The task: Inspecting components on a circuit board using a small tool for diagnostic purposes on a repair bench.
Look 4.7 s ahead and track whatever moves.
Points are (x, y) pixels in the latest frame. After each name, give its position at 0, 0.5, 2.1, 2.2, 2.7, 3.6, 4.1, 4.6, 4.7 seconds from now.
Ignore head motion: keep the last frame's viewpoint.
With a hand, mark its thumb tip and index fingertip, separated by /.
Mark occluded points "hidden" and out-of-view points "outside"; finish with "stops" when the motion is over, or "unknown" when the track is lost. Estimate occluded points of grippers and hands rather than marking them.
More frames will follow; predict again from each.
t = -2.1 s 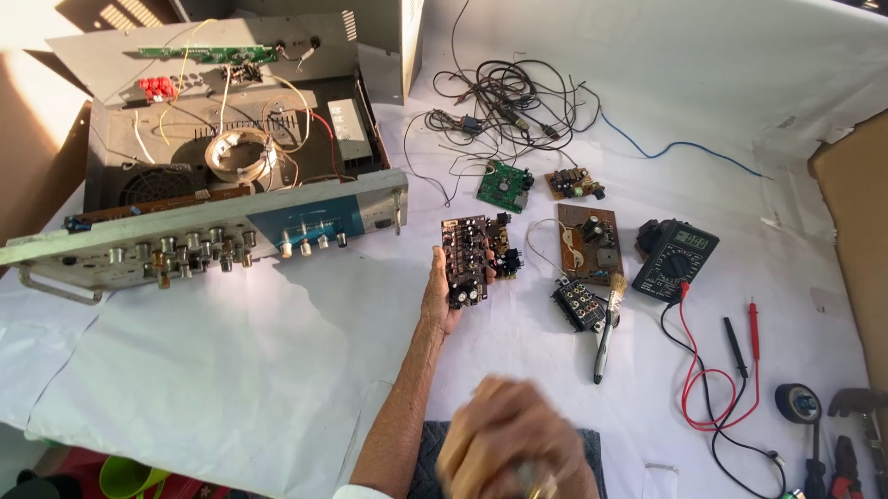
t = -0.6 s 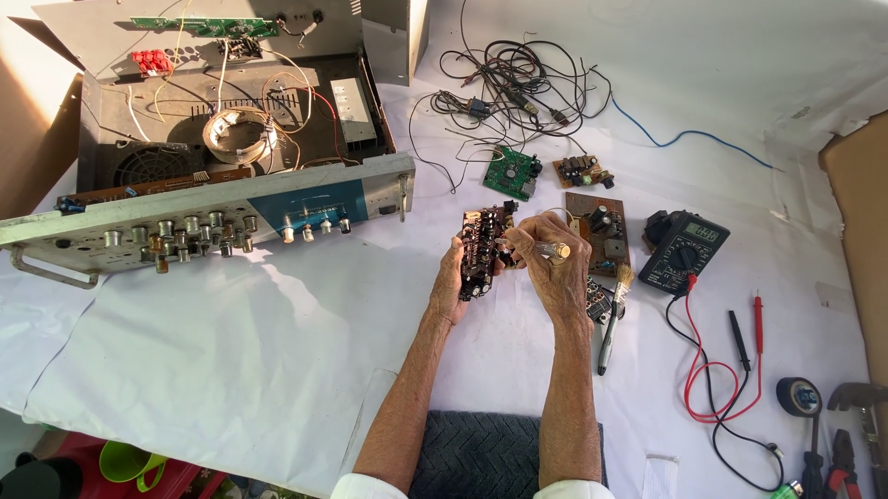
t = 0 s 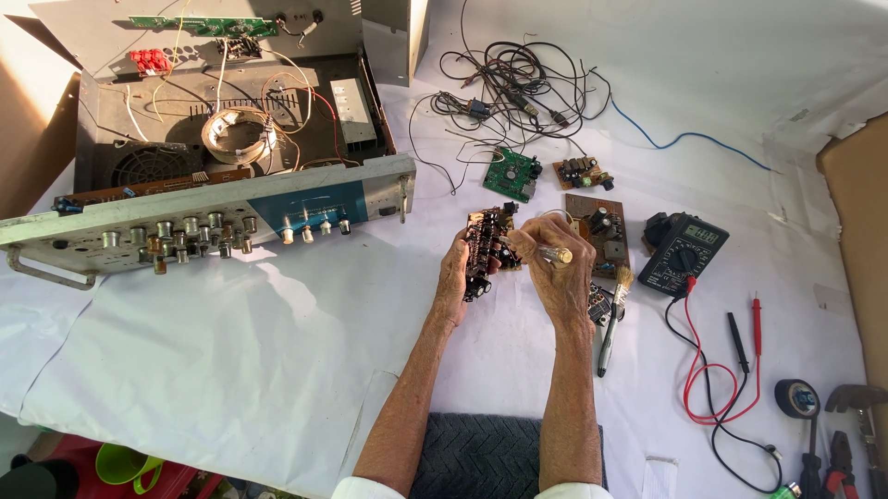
clear tester screwdriver with gold cap: (537, 251) (505, 242) (499, 238) (499, 239) (527, 233) (542, 237) (523, 240) (510, 243) (508, 242)
right hand: (510, 226)/(514, 245) (489, 248)/(499, 235) (486, 239)/(496, 239) (485, 239)/(495, 240) (514, 226)/(522, 233) (521, 233)/(521, 229) (502, 238)/(503, 235) (489, 237)/(494, 235) (486, 238)/(491, 235)

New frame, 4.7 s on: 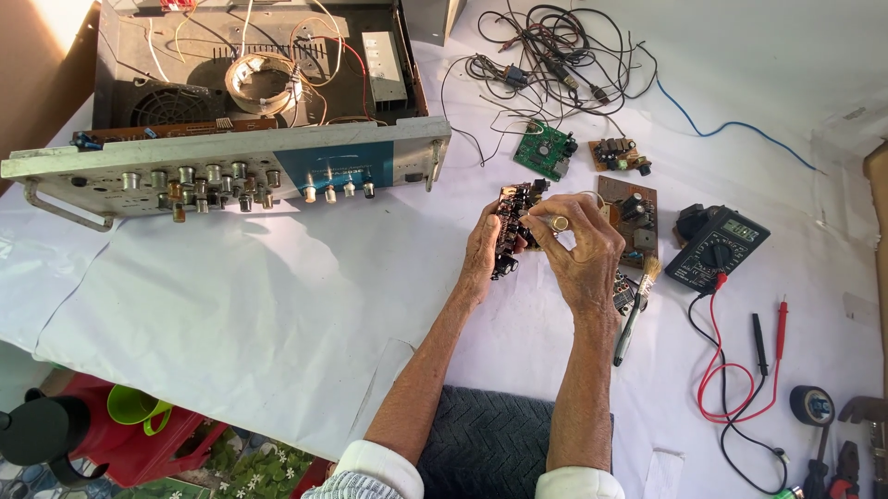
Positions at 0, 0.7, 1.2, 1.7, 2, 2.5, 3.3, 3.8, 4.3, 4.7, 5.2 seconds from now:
clear tester screwdriver with gold cap: (547, 220) (539, 223) (540, 219) (563, 216) (567, 215) (575, 214) (574, 217) (580, 215) (578, 212) stops
right hand: (522, 214)/(529, 212) (520, 214)/(523, 213) (523, 212)/(527, 210) (545, 208)/(548, 208) (551, 206)/(555, 209) (555, 205)/(559, 208) (556, 210)/(557, 210) (568, 202)/(567, 205) (566, 199)/(567, 202) (560, 202)/(561, 202) (557, 204)/(556, 203)

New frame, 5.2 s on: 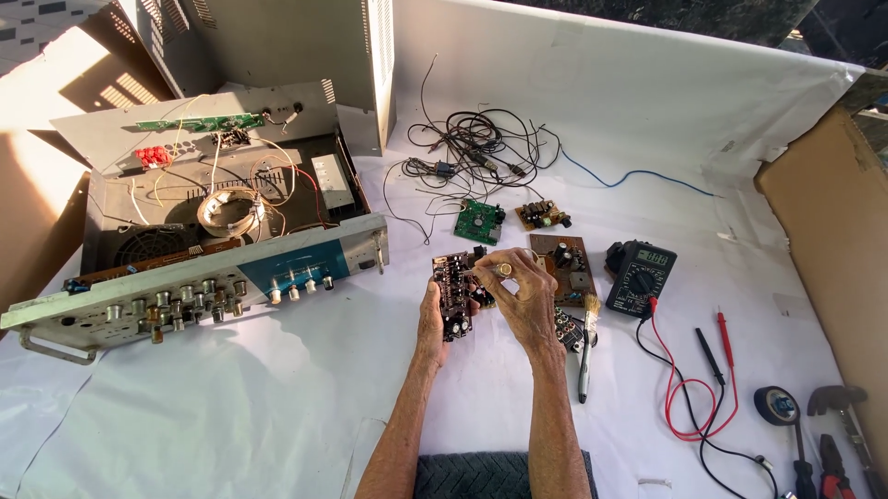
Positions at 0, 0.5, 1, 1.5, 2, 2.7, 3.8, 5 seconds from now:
left hand: (433, 282)/(455, 269) (433, 282)/(454, 271) (433, 283)/(454, 271) (427, 284)/(450, 271) (418, 284)/(461, 276) (420, 284)/(469, 283) (415, 284)/(467, 283) (425, 286)/(452, 271)
right hand: (476, 266)/(475, 265) (474, 271)/(473, 270) (471, 273)/(471, 272) (490, 260)/(492, 263) (490, 259)/(490, 260) (494, 259)/(494, 262) (499, 253)/(497, 258) (508, 253)/(509, 259)

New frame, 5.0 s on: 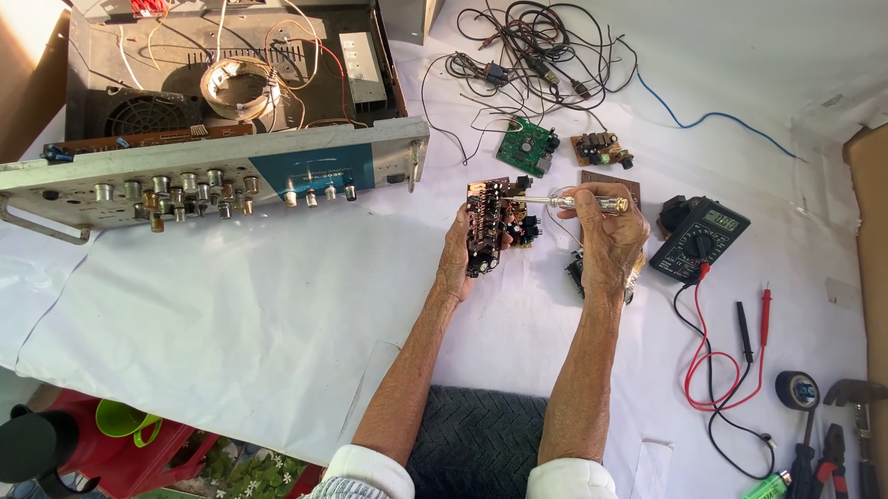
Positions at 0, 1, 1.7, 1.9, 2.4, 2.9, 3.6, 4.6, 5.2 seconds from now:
clear tester screwdriver with gold cap: (565, 202) (539, 210) (531, 216) (530, 216) (525, 218) (536, 212) (533, 212) (539, 210) (550, 205)
right hand: (576, 190)/(574, 196) (529, 200)/(533, 203) (514, 205)/(517, 207) (509, 209)/(512, 209) (504, 215)/(506, 215) (526, 205)/(528, 205) (516, 205)/(520, 204) (531, 205)/(534, 205) (552, 197)/(554, 198)

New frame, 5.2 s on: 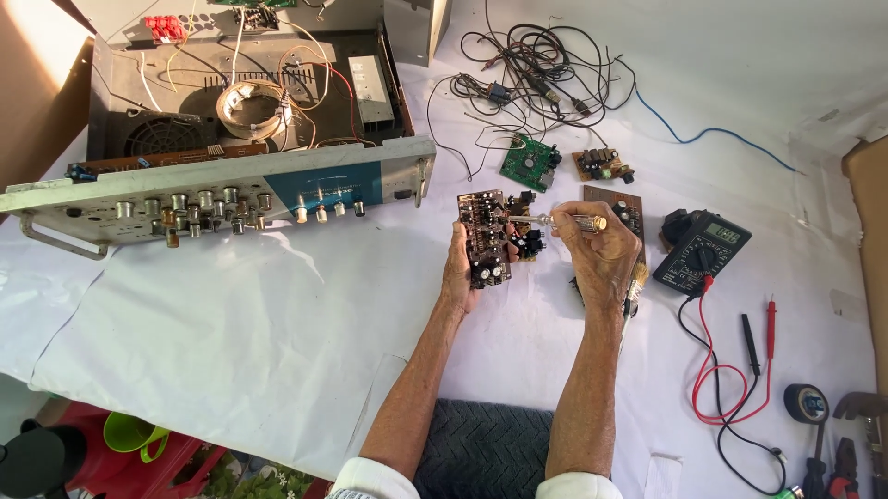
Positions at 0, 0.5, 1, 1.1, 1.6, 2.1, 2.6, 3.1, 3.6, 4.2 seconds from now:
left hand: (459, 223)/(491, 210) (455, 219)/(512, 223) (458, 220)/(512, 224) (457, 220)/(512, 225) (457, 220)/(513, 226) (453, 224)/(507, 227) (454, 224)/(503, 219) stops

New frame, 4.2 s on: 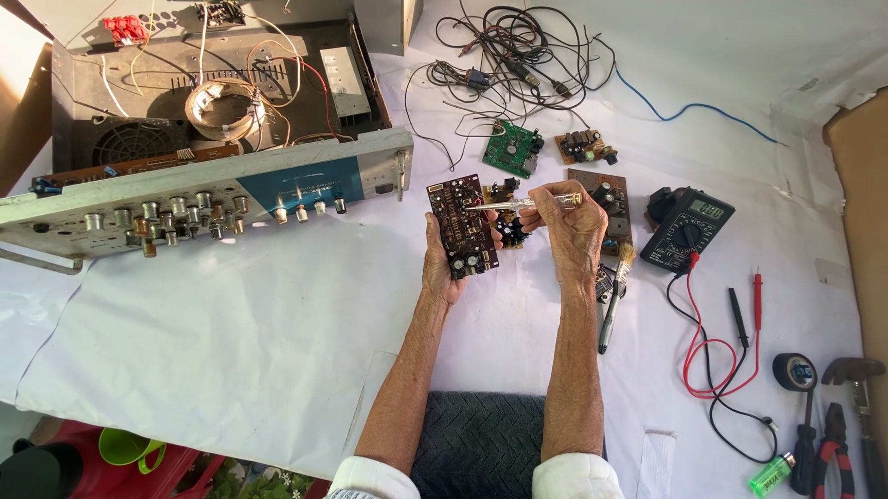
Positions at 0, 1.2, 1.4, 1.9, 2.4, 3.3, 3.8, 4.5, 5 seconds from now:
left hand: (428, 212)/(482, 202) (446, 214)/(463, 193) (446, 215)/(464, 194) (447, 216)/(464, 195) (445, 215)/(463, 196) (442, 214)/(461, 196) (441, 212)/(457, 194) (440, 214)/(459, 195) (434, 212)/(464, 196)
right hand: (537, 191)/(534, 195) (547, 187)/(548, 194) (544, 189)/(545, 194) (540, 191)/(541, 197) (531, 196)/(532, 201) (530, 193)/(530, 198) (502, 202)/(508, 205) (526, 198)/(531, 205) (529, 198)/(531, 208)

